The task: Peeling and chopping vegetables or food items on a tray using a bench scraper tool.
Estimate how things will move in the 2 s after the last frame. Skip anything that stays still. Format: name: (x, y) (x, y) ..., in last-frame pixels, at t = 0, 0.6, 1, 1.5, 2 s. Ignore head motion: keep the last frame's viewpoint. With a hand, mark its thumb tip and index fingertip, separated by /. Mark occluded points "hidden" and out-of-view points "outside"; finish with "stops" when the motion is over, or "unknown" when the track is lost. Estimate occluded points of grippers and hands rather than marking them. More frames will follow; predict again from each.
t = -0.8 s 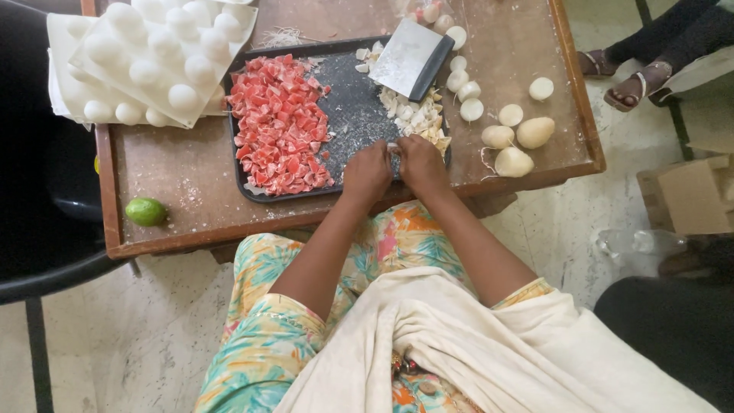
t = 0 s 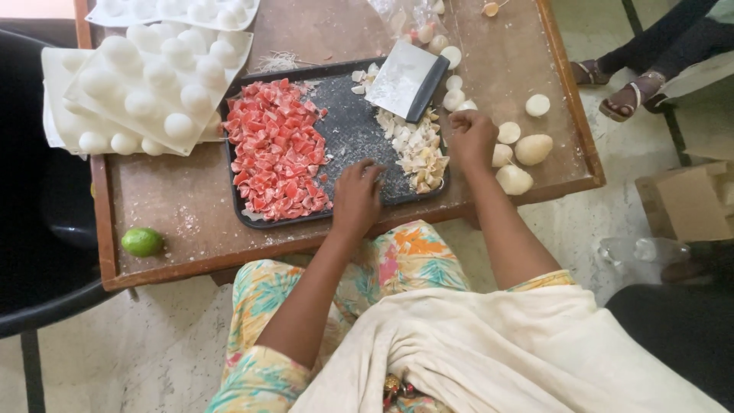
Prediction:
small white round piece: (470, 123) (470, 123) (470, 123) (455, 126) (350, 180)
left hand: (378, 183)/(383, 167) (357, 211)/(361, 205) (347, 219)/(351, 213) (349, 219)/(349, 213) (357, 196)/(343, 170)
right hand: (460, 122)/(453, 116) (530, 146)/(525, 141) (500, 127)/(499, 117) (454, 133)/(461, 118) (362, 180)/(364, 168)

